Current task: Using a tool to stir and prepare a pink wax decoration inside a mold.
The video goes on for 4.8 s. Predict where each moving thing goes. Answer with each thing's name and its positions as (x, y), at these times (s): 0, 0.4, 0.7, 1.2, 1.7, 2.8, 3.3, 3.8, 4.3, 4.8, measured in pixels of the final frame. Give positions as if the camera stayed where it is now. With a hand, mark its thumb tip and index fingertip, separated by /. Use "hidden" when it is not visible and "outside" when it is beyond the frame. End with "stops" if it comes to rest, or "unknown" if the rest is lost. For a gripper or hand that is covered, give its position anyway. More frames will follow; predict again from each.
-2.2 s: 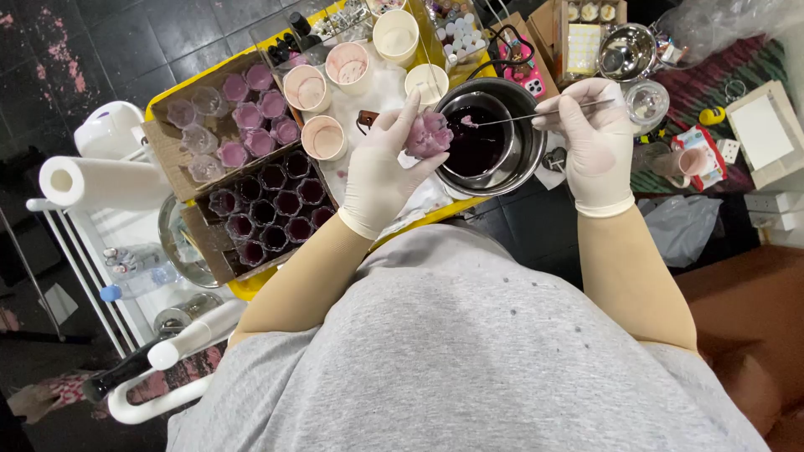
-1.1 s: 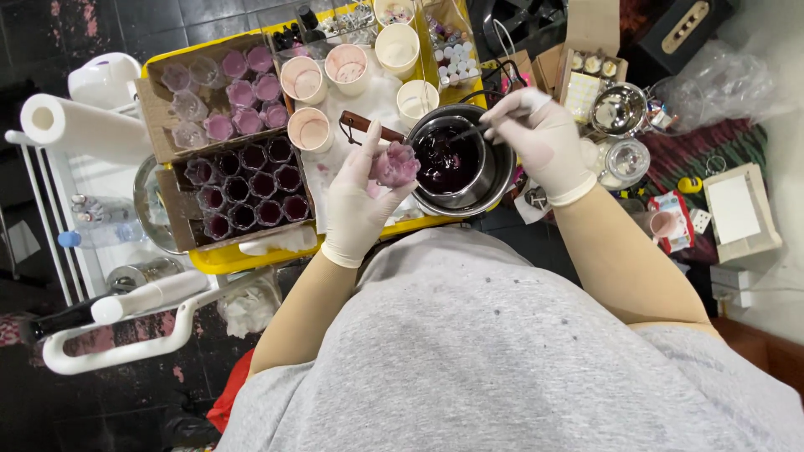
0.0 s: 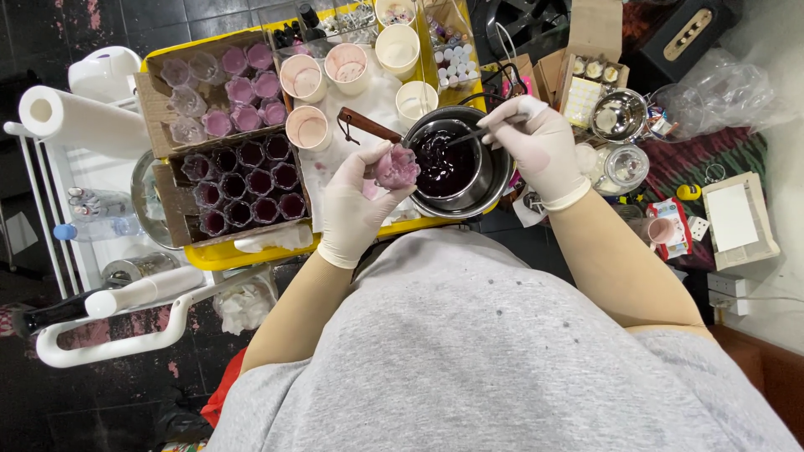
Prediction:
pink wax flower in clear mold: (397, 168) (392, 168) (395, 168) (393, 170) (392, 169) (397, 170) (399, 172) (411, 176) (420, 177) (412, 168)
thin metal spatula: (480, 133) (494, 129) (486, 139) (481, 134) (478, 133) (501, 128) (508, 128) (518, 154) (501, 184) (526, 167)
left hand: (412, 188)/(391, 146) (409, 189)/(387, 147) (410, 188)/(388, 148) (410, 190)/(390, 149) (408, 190)/(387, 148) (409, 193)/(392, 146) (413, 196)/(395, 148) (418, 197)/(413, 160) (424, 202)/(414, 158) (421, 193)/(406, 147)
right hand: (496, 124)/(490, 119) (522, 124)/(523, 119) (510, 131)/(509, 124) (504, 120)/(501, 114) (497, 119)/(496, 112) (547, 111)/(548, 98) (554, 110)/(557, 100) (550, 167)/(554, 170) (528, 210)/(522, 214) (560, 177)/(571, 182)

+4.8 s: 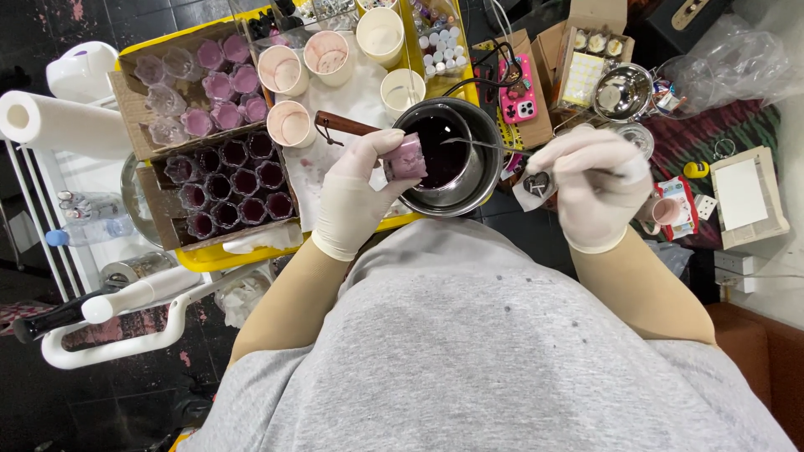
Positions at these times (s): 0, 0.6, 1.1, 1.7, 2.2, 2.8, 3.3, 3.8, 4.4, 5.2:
thin metal spatula: (521, 152) (486, 166) (463, 165) (475, 163) (469, 168) (501, 151) (516, 128) (487, 159) (477, 168) (516, 144)
left hand: (416, 183)/(397, 137) (409, 169)/(400, 128) (413, 170)/(415, 135) (412, 174)/(410, 133) (415, 174)/(397, 130) (411, 179)/(402, 124) (417, 182)/(410, 122) (412, 177)/(404, 131) (407, 177)/(406, 130) (418, 175)/(401, 116)
right hand: (556, 161)/(568, 166) (506, 196)/(504, 196) (473, 207)/(464, 200) (489, 190)/(483, 189) (488, 196)/(483, 196) (541, 155)/(548, 161) (558, 116)/(561, 113) (510, 170)/(508, 177) (496, 186)/(492, 193) (559, 146)/(558, 152)

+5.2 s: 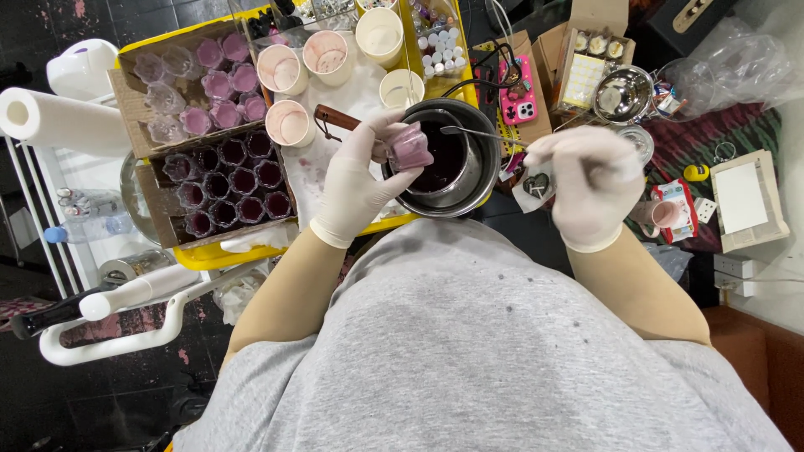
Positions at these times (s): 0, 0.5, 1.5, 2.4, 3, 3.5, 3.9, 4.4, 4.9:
pink wax flower in clear mold: (408, 148) (412, 150) (424, 169) (425, 166) (418, 154) (417, 149) (412, 147) (417, 155) (414, 156)
thin metal spatula: (518, 142) (565, 104) (526, 105) (516, 118) (505, 120) (503, 120) (501, 126) (493, 115) (489, 125)
left hand: (420, 173)/(403, 113) (397, 152)/(423, 126) (390, 159)/(437, 146) (393, 138)/(442, 142) (391, 133)/(432, 130) (394, 136)/(425, 123) (392, 135)/(417, 121) (408, 145)/(424, 126) (406, 147)/(424, 127)
right hand: (561, 145)/(560, 151) (649, 82)/(627, 74) (606, 79)/(577, 88) (582, 95)/(556, 104) (568, 95)/(546, 101) (560, 96)/(537, 101) (558, 99)/(538, 104) (562, 86)/(540, 93) (546, 90)/(526, 99)

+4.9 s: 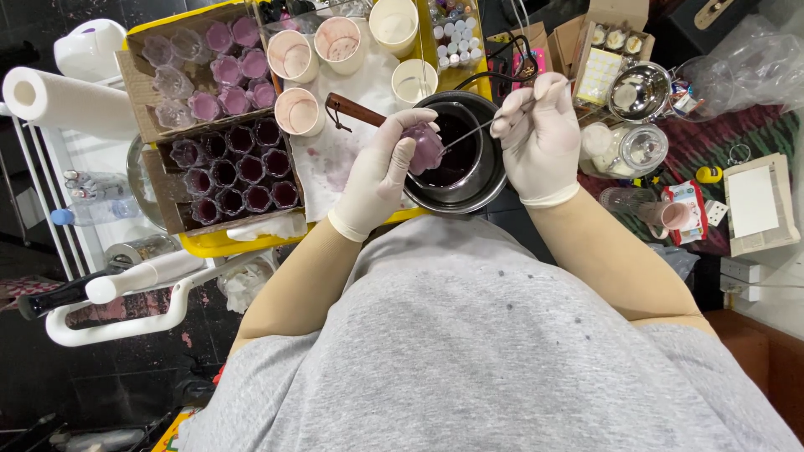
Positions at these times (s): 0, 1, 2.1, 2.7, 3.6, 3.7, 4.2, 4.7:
thin metal spatula: (500, 118) (512, 115) (519, 111) (517, 109) (499, 170) (492, 176) (498, 156) (501, 151)
right hand: (561, 84)/(539, 92) (579, 79)/(553, 92) (592, 79)/(563, 93) (590, 77)/(562, 88) (527, 177)/(520, 180) (513, 184)/(511, 186) (529, 158)/(519, 160) (535, 142)/(528, 147)

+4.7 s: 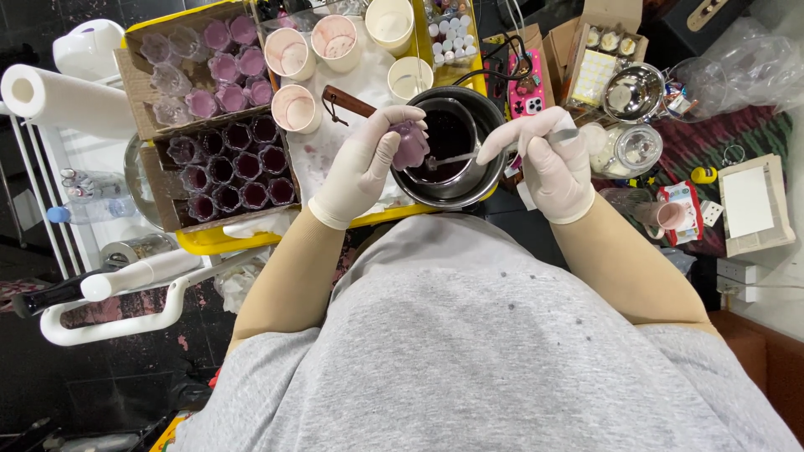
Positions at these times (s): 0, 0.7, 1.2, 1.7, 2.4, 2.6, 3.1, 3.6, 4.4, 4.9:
pink wax flower in clear mold: (408, 146) (391, 126) (395, 134) (386, 144) (404, 161) (399, 170) (404, 187) (375, 155) stops
thin metal spatula: (500, 149) (484, 129) (480, 127) (478, 131) (484, 127) (487, 129) (463, 135) (474, 112) (499, 117) (501, 116)
left hand: (401, 132)/(422, 120) (361, 110)/(397, 93) (361, 119)/(393, 101) (362, 120)/(394, 104) (391, 147)/(413, 101) (385, 151)/(409, 111) (405, 170)/(430, 130) (359, 137)/(395, 103) (360, 134)/(395, 110) (362, 136)/(395, 113)
right hand: (534, 140)/(526, 145) (506, 115)/(497, 120) (482, 120)/(474, 103) (485, 125)/(476, 112) (502, 119)/(497, 105) (507, 121)/(501, 108) (478, 126)/(480, 113) (489, 94)/(482, 84) (548, 87)/(544, 68) (539, 85)/(534, 70)

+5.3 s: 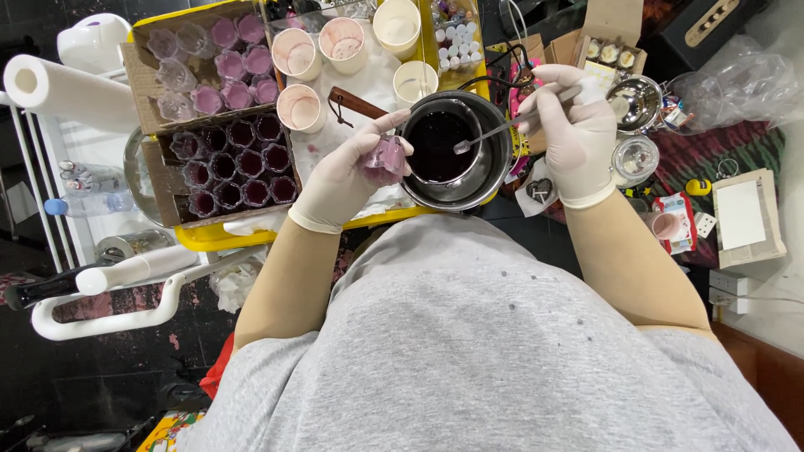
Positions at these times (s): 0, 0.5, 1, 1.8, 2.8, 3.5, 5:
pink wax flower in clear mold: (384, 161) (390, 161) (412, 156) (440, 152) stops
thin metal spatula: (515, 122) (535, 118) (566, 115) (544, 114) (533, 124) (524, 115) (526, 114)
left hand: (372, 140)/(405, 116) (380, 142)/(412, 118) (426, 164)/(436, 115) (425, 125)/(440, 94) (422, 127)/(444, 109) stops
right hand: (544, 94)/(542, 73) (558, 92)/(559, 63) (632, 100)/(638, 78) (626, 101)/(591, 109) (600, 112)/(570, 116) (597, 99)/(570, 103) (599, 97)/(570, 102)

